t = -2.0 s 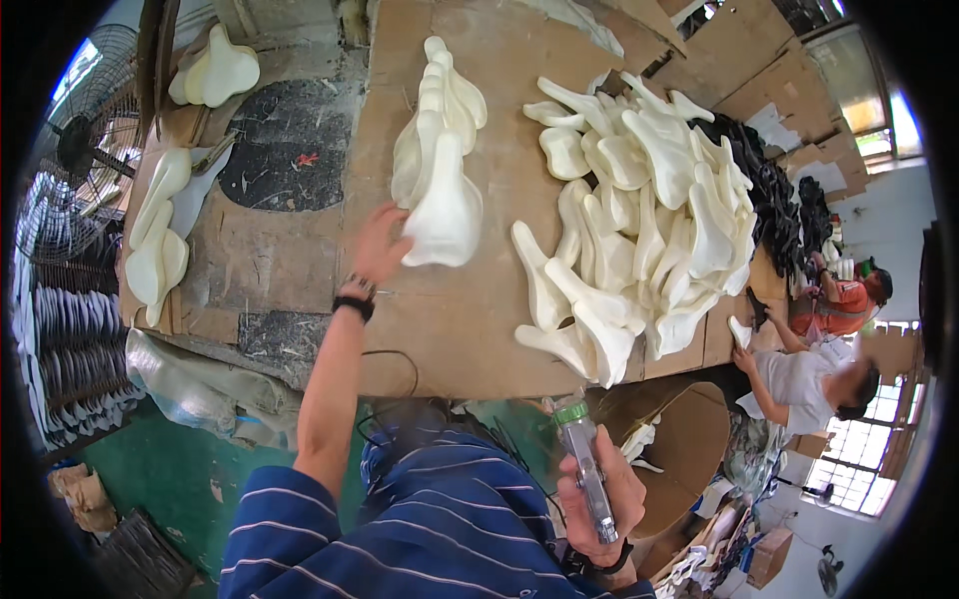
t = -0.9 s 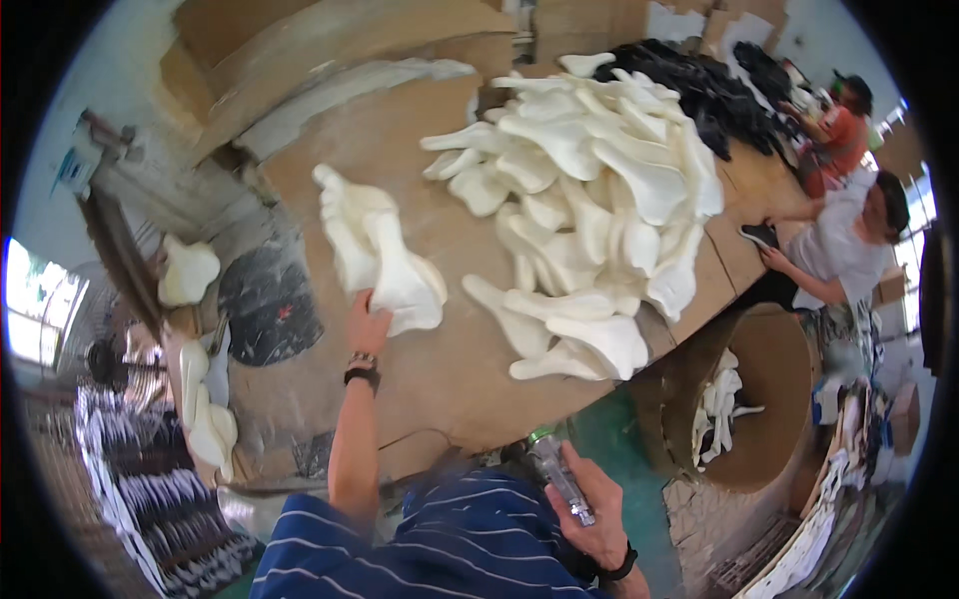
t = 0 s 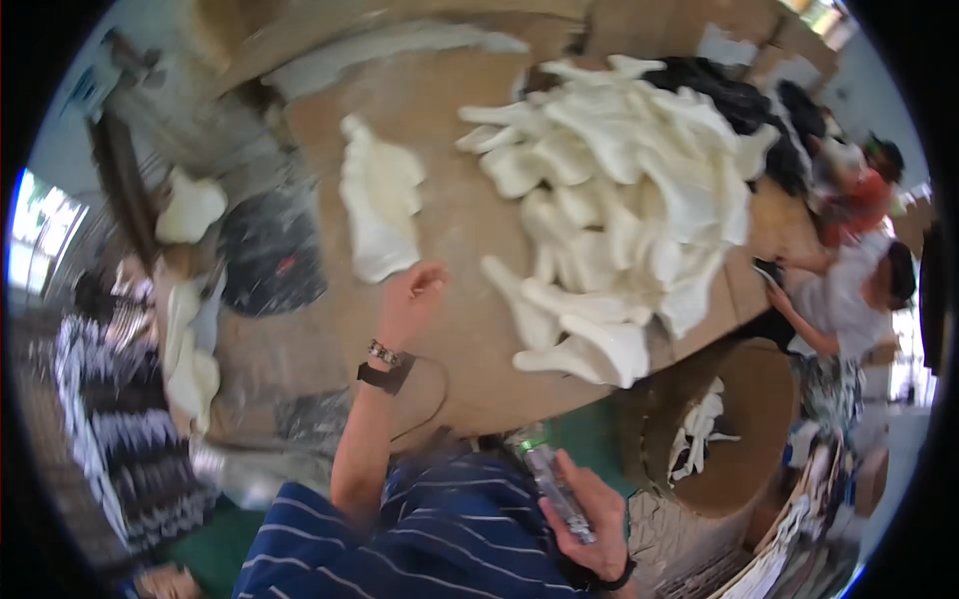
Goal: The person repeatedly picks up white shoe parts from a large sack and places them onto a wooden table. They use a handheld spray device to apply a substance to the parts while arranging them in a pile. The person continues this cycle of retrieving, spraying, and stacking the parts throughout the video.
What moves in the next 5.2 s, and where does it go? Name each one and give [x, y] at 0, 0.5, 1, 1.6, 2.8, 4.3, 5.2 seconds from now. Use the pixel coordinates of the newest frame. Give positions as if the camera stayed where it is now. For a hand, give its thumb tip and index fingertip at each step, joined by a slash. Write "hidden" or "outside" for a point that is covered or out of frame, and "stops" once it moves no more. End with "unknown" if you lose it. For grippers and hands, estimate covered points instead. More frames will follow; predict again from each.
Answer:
metal spray gun: [550, 482] [521, 469] [502, 456] [495, 433] [506, 407] [494, 362] [570, 434]
bunch of white foam parts: [379, 228] [383, 231] [333, 307] [373, 260] [665, 46] hidden hidden
pair of white foam parts: [388, 162] [388, 162] [388, 162] [388, 162] [388, 162] [337, 239] [548, 96]
left hand: [435, 285]/[437, 265] [365, 269]/[352, 253] [326, 339]/[318, 326] [363, 297]/[353, 276] [629, 123]/[597, 51] [330, 269]/[318, 257] [549, 130]/[521, 82]
right hand: [540, 504]/[555, 455] [523, 487]/[531, 434] [508, 480]/[515, 424] [500, 458]/[504, 402] [511, 438]/[507, 381] [497, 384]/[509, 328] [542, 449]/[574, 399]

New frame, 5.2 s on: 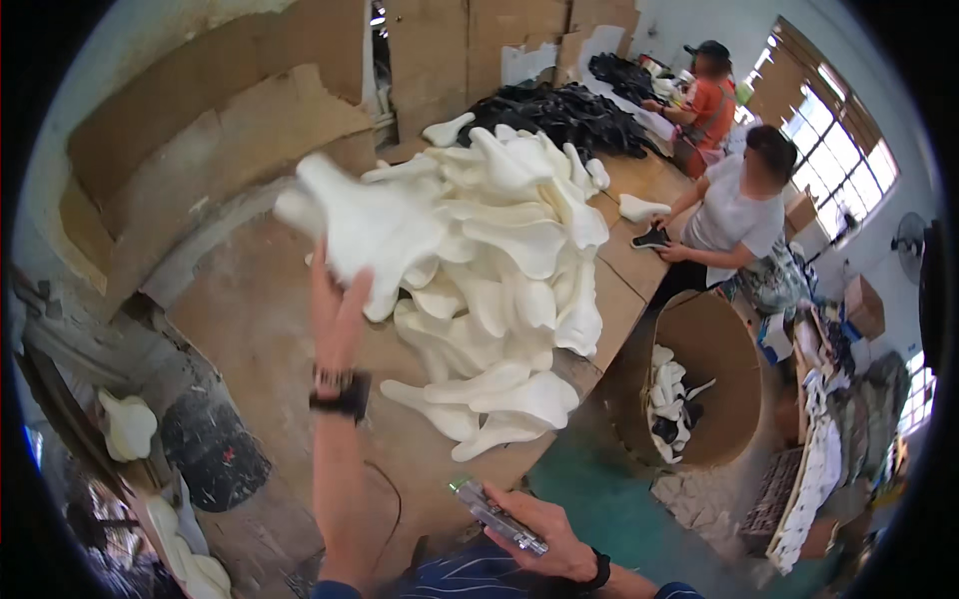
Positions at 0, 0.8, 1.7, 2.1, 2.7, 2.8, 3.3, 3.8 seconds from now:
metal spray gun: [496, 515] [560, 511] [486, 470] [368, 503] [300, 494] [300, 494] [295, 533] [295, 533]
left hand: [366, 273]/[330, 235] [403, 569]/[388, 562] outside outside outside outside outside outside
right hand: [490, 531]/[489, 485] [557, 523]/[549, 493] [496, 478]/[500, 470] [381, 516]/[368, 499] [318, 509]/[299, 485] [318, 510]/[298, 486] outside/[306, 592] outside

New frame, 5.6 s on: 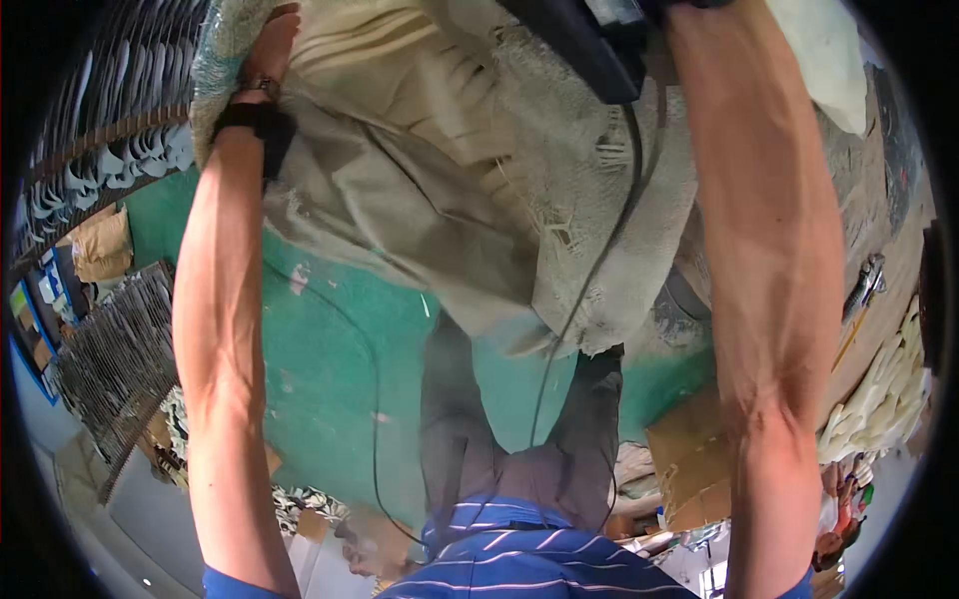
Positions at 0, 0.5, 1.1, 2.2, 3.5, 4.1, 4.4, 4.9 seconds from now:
large woven sack: [457, 172] [486, 126] [454, 133] [530, 244] [530, 244] [530, 244] [530, 244] [546, 233]
short stack of white foam parts: hidden hidden hidden [773, 517] [920, 226] hidden hidden hidden
left hand: [325, 7]/outside [408, 30]/outside [392, 166]/[365, 132] [764, 523]/[777, 495] [601, 459]/[579, 440] [595, 327]/[545, 310] [612, 287]/[585, 264] [581, 260]/[572, 235]
right hand: outside outside [498, 35]/outside [778, 548]/[816, 504] unknown

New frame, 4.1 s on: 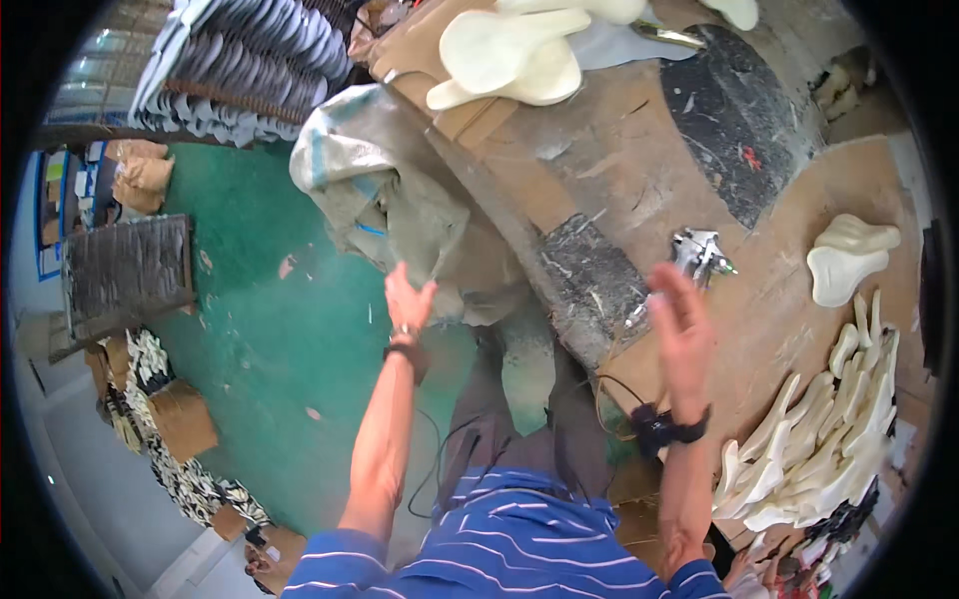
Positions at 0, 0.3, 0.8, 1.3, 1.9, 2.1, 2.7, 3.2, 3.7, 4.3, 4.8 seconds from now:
large woven sack: [397, 202] [397, 202] [426, 234] [429, 241] [435, 242] [431, 242] [403, 216] stops
long stack of white foam parts: hidden [451, 275] [451, 275] [451, 275] [451, 275] [453, 277] [447, 272] [410, 299] [294, 366] [725, 453] [756, 404]
left hand: [435, 288]/[403, 269] [463, 273]/[451, 258] [446, 253]/[442, 234] [451, 327]/[438, 294] [463, 318]/[452, 312] [439, 268]/[422, 257] [442, 247]/[438, 243] [431, 307]/[399, 294] [362, 413]/[319, 409] [674, 451]/[647, 418] [739, 336]/[714, 301]
right hand: [660, 300]/[668, 269] [417, 306]/[413, 282] [488, 256]/[485, 244] [524, 320]/[524, 318] [506, 313]/[506, 312] [499, 306]/[504, 311] [492, 289]/[498, 291] [474, 329]/[469, 325] [425, 390]/[412, 375] [688, 465]/[674, 438] [713, 444]/[744, 414]

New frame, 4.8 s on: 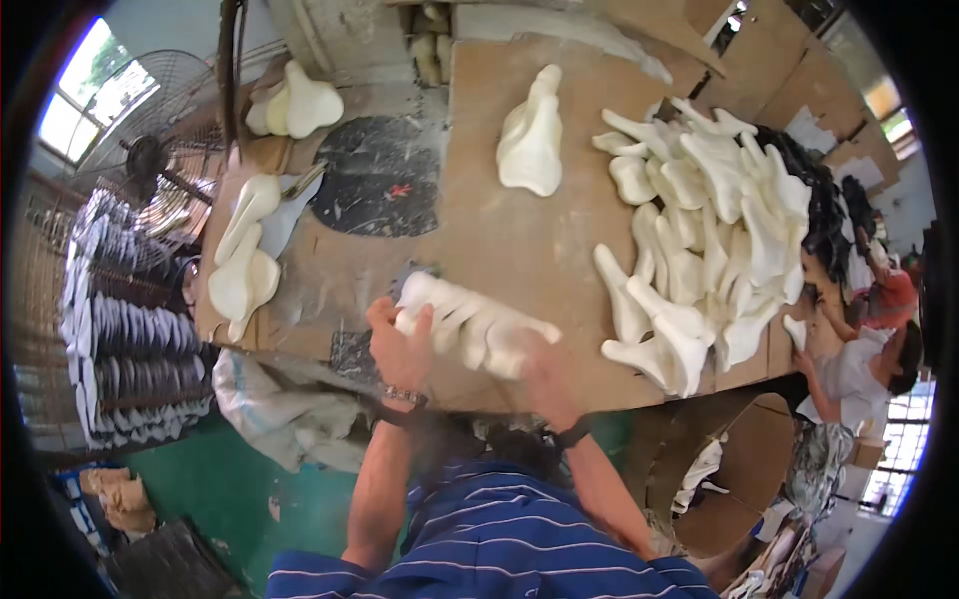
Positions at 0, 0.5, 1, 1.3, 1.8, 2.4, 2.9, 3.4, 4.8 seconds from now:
metal spray gun: [416, 294] [416, 294] [416, 294] [418, 288] [421, 279] [421, 291] [524, 439] [614, 576] [611, 559]
long stack of white foam parts: [474, 325] [472, 308] [507, 285] [534, 249] [531, 239] [532, 266] stops
bunch of white foam parts: hidden hidden hidden hidden hidden hidden hidden [544, 370] [448, 382]
left hand: [424, 306]/[396, 307] [481, 271]/[450, 267] [559, 226]/[524, 217] [580, 174]/[551, 161] [424, 282]/[409, 250] [424, 305]/[409, 280] [537, 457]/[509, 450] [496, 475]/[489, 460] [423, 410]/[419, 392]
right hand: [508, 373]/[527, 330] [472, 375]/[501, 322] [507, 311]/[541, 274] [536, 256]/[571, 233] [524, 271]/[564, 254] [538, 381]/[562, 355] [506, 472]/[534, 437] [607, 584]/[627, 557] [605, 576]/[628, 543]

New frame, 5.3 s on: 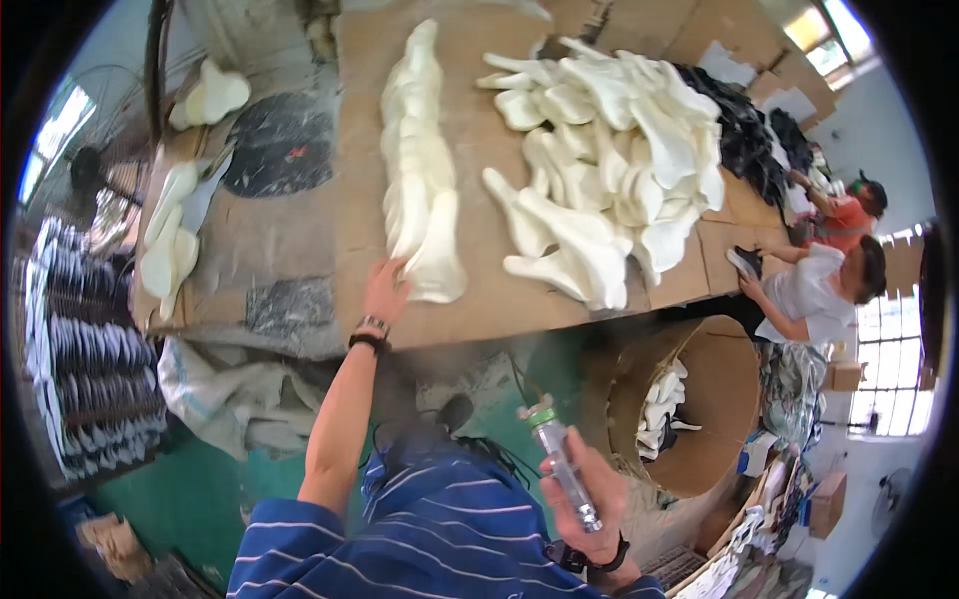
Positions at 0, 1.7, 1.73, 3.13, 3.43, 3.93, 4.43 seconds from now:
metal spray gun: [560, 464] [546, 451] [548, 450] [596, 390] [627, 368] [595, 360] [576, 347]
bunch of white foam parts: [435, 258] [428, 222] [429, 222] [618, 194] [599, 191] [563, 185] [563, 185]
left hand: [409, 287]/[404, 265] [402, 248]/[397, 225] [403, 247]/[398, 224] [573, 210]/[564, 181] [595, 233]/[594, 212] [379, 232]/[371, 210] [405, 208]/[398, 194]
right hand: [545, 480]/[571, 431] [529, 469]/[554, 418] [531, 467]/[559, 416] [584, 407]/[612, 368] [615, 388]/[640, 343] [593, 385]/[596, 329] [567, 369]/[579, 316]

